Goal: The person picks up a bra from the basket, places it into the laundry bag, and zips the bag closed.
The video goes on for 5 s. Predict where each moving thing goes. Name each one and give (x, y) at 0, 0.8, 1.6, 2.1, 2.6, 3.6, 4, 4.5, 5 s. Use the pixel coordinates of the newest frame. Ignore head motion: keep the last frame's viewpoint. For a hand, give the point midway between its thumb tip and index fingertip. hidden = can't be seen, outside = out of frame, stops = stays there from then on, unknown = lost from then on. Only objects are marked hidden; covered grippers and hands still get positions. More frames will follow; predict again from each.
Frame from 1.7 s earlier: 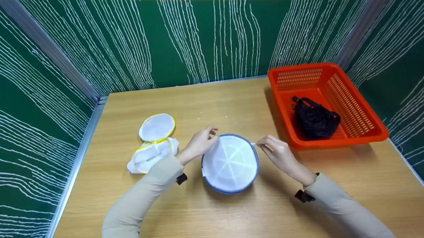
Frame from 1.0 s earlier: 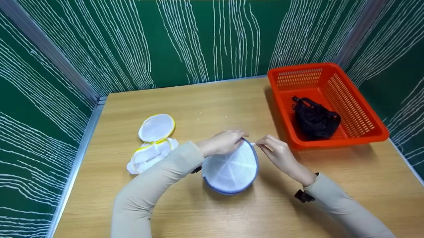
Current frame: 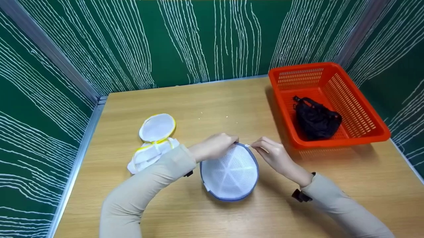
white mesh laundry bag with blue rim: (229, 171) (227, 166) (223, 161) (223, 160) (223, 161) (228, 169) (230, 168) (228, 165) (226, 161)
left hand: (245, 144) (224, 140) (211, 143) (219, 134) (240, 130) (241, 143) (233, 141) (223, 140) (215, 142)

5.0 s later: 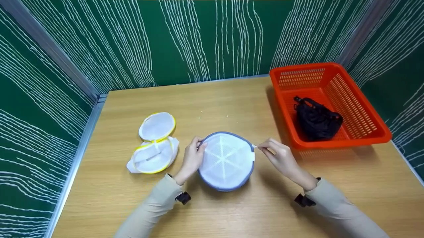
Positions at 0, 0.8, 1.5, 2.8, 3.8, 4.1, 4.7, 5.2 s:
white mesh laundry bag with blue rim: (226, 161) (225, 159) (225, 158) (229, 132) (224, 104) (223, 100) stops
left hand: (215, 141) (209, 143) (208, 154) (214, 128) (210, 100) stops
right hand: (267, 148) (266, 146) (264, 148) (264, 121) (257, 92) stops

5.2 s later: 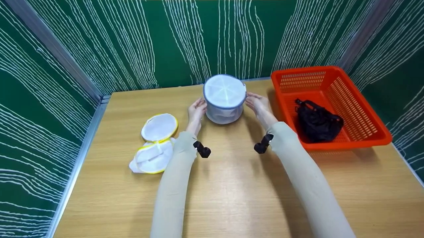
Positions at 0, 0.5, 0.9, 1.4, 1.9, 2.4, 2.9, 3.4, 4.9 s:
white mesh laundry bag with yellow rim: (156, 147) (156, 147) (156, 147) (156, 147) (156, 147) (156, 147) (158, 149) (158, 151) (181, 152)
left hand: (212, 99) (206, 105) (201, 112) (185, 125) (159, 134) (146, 146) (146, 152) (148, 157) (173, 149)
right hand: (257, 94) (256, 94) (245, 100) (225, 117) (207, 135) (193, 145) (186, 147) (188, 150) (211, 143)

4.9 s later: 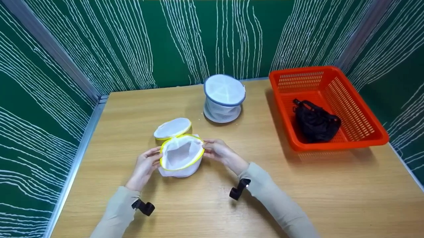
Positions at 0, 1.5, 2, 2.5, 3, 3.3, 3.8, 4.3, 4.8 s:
white mesh laundry bag with yellow rim: (180, 152) (217, 154) (232, 155) (241, 156) stops
left hand: (171, 150) (205, 147) (220, 146) (230, 147) stops
right hand: (210, 143) (249, 145) (266, 146) (275, 149) (277, 149) (283, 148) (296, 135) (310, 119) (313, 123)

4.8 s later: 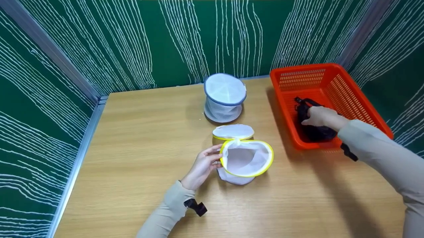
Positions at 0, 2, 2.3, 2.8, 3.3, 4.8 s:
black bra: (317, 122) hidden (312, 110) (312, 103) (314, 94) (322, 73)

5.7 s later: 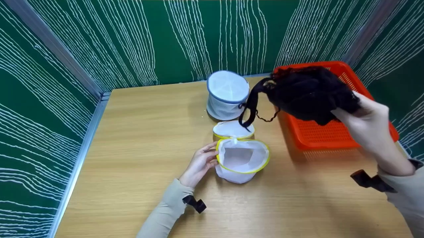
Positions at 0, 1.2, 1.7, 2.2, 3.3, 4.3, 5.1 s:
black bra: (307, 94) (288, 124) (272, 135) (255, 140) (245, 153) (240, 155) (240, 157)
right hand: (338, 103) (323, 128) (302, 137) (283, 140) (267, 148) (249, 149) (262, 158)

